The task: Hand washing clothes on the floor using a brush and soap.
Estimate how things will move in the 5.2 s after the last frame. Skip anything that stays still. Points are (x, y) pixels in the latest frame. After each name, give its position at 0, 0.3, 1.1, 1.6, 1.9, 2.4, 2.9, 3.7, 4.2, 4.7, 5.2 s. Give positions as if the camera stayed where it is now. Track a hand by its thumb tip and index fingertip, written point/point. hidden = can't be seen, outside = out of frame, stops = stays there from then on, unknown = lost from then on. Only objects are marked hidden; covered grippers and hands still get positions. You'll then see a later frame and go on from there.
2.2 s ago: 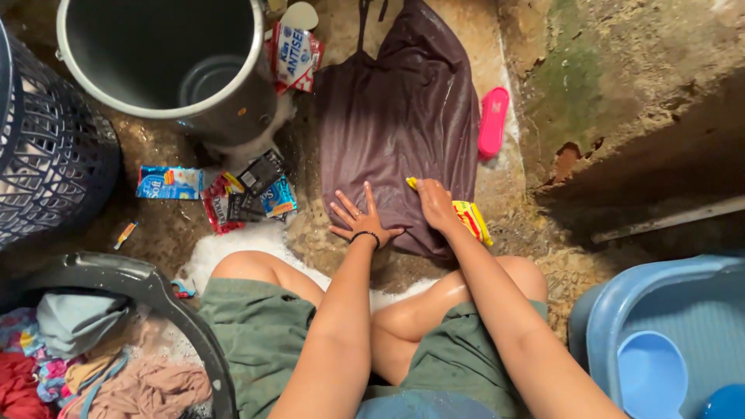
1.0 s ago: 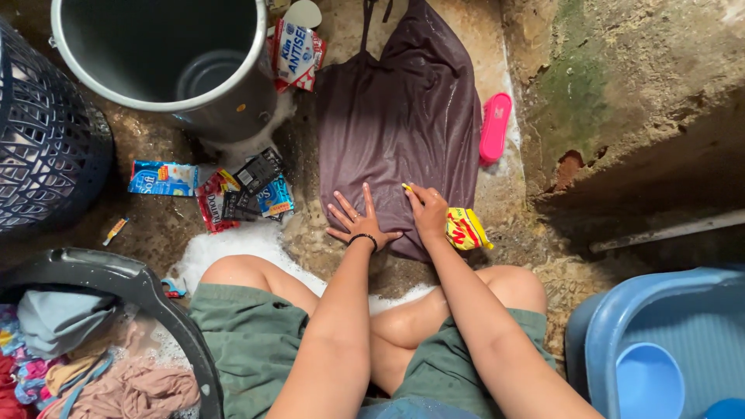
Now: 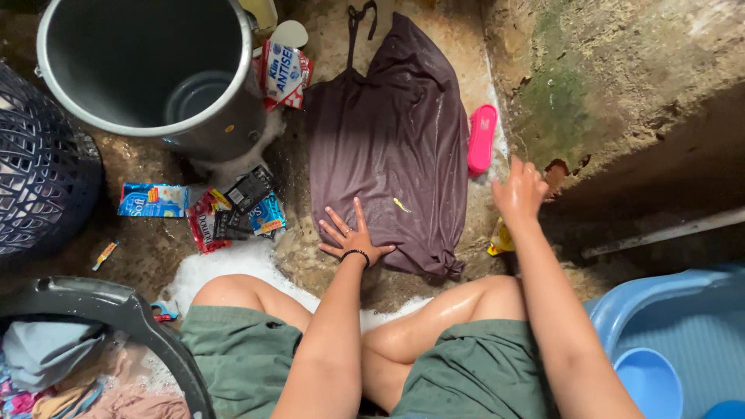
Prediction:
dark purple camisole: (389, 154) (389, 154) (391, 153) (393, 153) (393, 149) (389, 152) (389, 151) (395, 157) (401, 148) (400, 156) (399, 165)
pink scrub brush: (481, 139) (483, 127) (459, 156) (387, 220) (374, 211) (439, 127) (453, 138) (407, 132) (344, 164) (384, 185) (461, 134)
left hand: (395, 250)/(352, 198) (395, 250)/(352, 197) (398, 250)/(356, 198) (401, 251)/(345, 203) (402, 249)/(343, 204) (401, 249)/(340, 204) (398, 231)/(359, 194) (393, 268)/(388, 238) (395, 280)/(388, 235) (398, 286)/(389, 238) (403, 252)/(387, 223)
right hand: (496, 181)/(517, 161) (473, 148)/(508, 118) (429, 182)/(428, 167) (407, 200)/(408, 195) (401, 198)/(387, 195) (429, 152)/(420, 137) (446, 151)/(456, 125) (406, 163)/(394, 157) (364, 155)/(359, 142) (408, 165)/(393, 151) (450, 149)/(459, 125)

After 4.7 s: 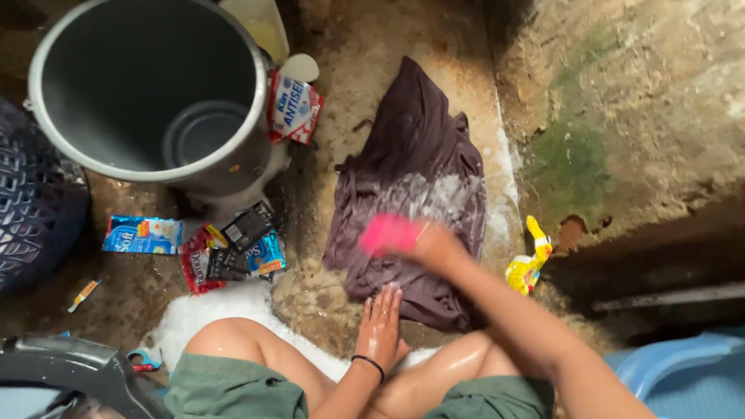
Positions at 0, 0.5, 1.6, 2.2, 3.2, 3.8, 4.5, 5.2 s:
dark purple camisole: (410, 204) (409, 213) (411, 225) (419, 216) (434, 219) (429, 232) (433, 140) (426, 182)
pink scrub brush: (392, 235) (474, 184) (462, 170) (365, 260) (406, 231) (394, 223) (550, 51) (464, 246)
left hand: (400, 341)/(393, 289) (409, 307)/(393, 273) (391, 323)/(390, 316) (391, 335)/(379, 341) (344, 308)/(327, 308) (341, 319)/(339, 297) (391, 48)/(374, 60) (375, 303)/(365, 266)
right hand: (418, 215)/(403, 199) (461, 197)/(472, 174) (437, 197)/(438, 181) (393, 253)/(367, 252) (405, 222)/(409, 237) (398, 223)/(404, 216) (564, 71)/(546, 66) (464, 252)/(468, 240)

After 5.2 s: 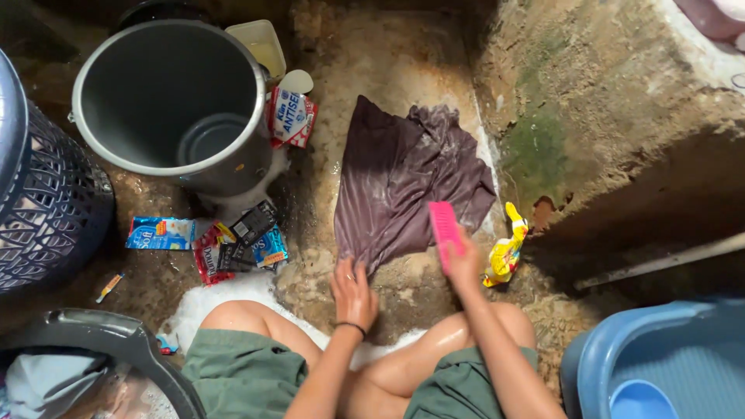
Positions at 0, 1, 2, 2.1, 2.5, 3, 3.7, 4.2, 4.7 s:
dark purple camisole: (407, 180) (406, 176) (407, 186) (406, 187) (401, 223) (408, 220) (413, 215) (405, 221) (411, 222)
pink scrub brush: (447, 235) (379, 194) (451, 175) (455, 186) (421, 204) (407, 198) (370, 239) (399, 149) (401, 195)
left hand: (370, 290)/(358, 257) (383, 322)/(372, 266) (404, 245)/(389, 224) (411, 231)/(401, 214) (407, 281)/(397, 257) (404, 306)/(401, 260) (403, 321)/(397, 270) (404, 320)/(402, 262) (399, 309)/(399, 265)
right hand: (447, 241)/(450, 229) (392, 206)/(376, 192) (451, 181)/(455, 172) (457, 193)/(451, 190) (428, 223)/(434, 218) (423, 205)/(427, 198) (397, 209)/(390, 199) (384, 188)/(370, 175) (412, 212)/(413, 202)

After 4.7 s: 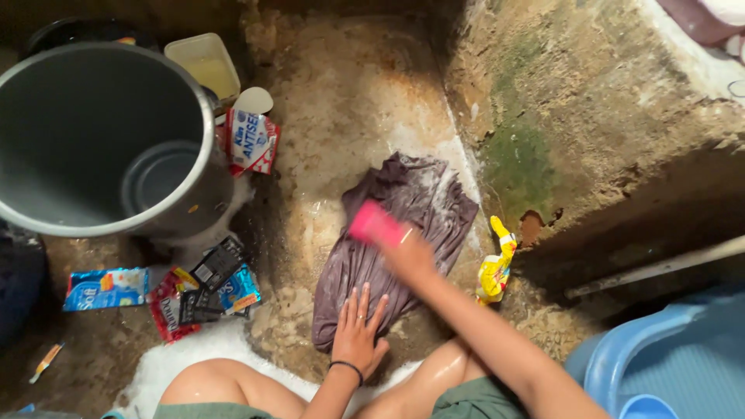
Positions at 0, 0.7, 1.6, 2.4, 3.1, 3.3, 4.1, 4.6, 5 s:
dark purple camisole: (390, 247) (402, 248) (399, 244) (418, 230) (375, 241) (371, 243) (366, 253) (365, 246) (360, 243)
pink scrub brush: (377, 226) (466, 218) (367, 284) (426, 153) stops
left hand: (384, 344)/(380, 296) (370, 248)/(371, 238) (359, 316)/(364, 295) (402, 242)/(409, 229) (367, 239)/(356, 231) (364, 243)/(349, 241) (363, 243)/(348, 239) (360, 247)/(333, 234) (356, 238)/(335, 229)
right hand: (390, 237)/(390, 226) (443, 228)/(457, 215) (392, 258)/(381, 240) (431, 210)/(420, 203) (378, 236)/(375, 224) (373, 245)/(384, 234) (375, 241)/(382, 231) (380, 243)/(388, 229) (369, 243)/(379, 231)

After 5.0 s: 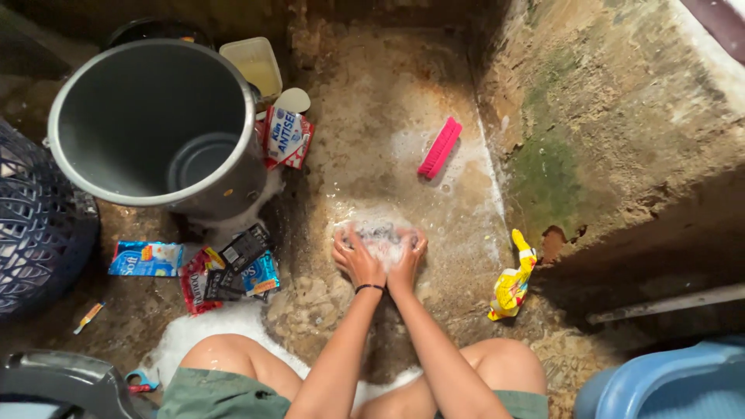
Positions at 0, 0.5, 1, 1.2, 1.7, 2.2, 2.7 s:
dark purple camisole: (381, 241) (384, 241) (379, 231) (383, 268) (382, 276) (382, 251) (381, 263)
left hand: (377, 235)/(357, 224) (389, 240)/(368, 223) (373, 225)/(368, 216) (381, 273)/(367, 251) (383, 278)/(368, 253) (386, 253)/(370, 228) (384, 269)/(369, 240)
right hand: (389, 241)/(400, 230) (385, 243)/(392, 227) (385, 232)/(390, 217) (385, 270)/(395, 249) (386, 278)/(393, 254) (386, 250)/(393, 227) (382, 270)/(389, 247)

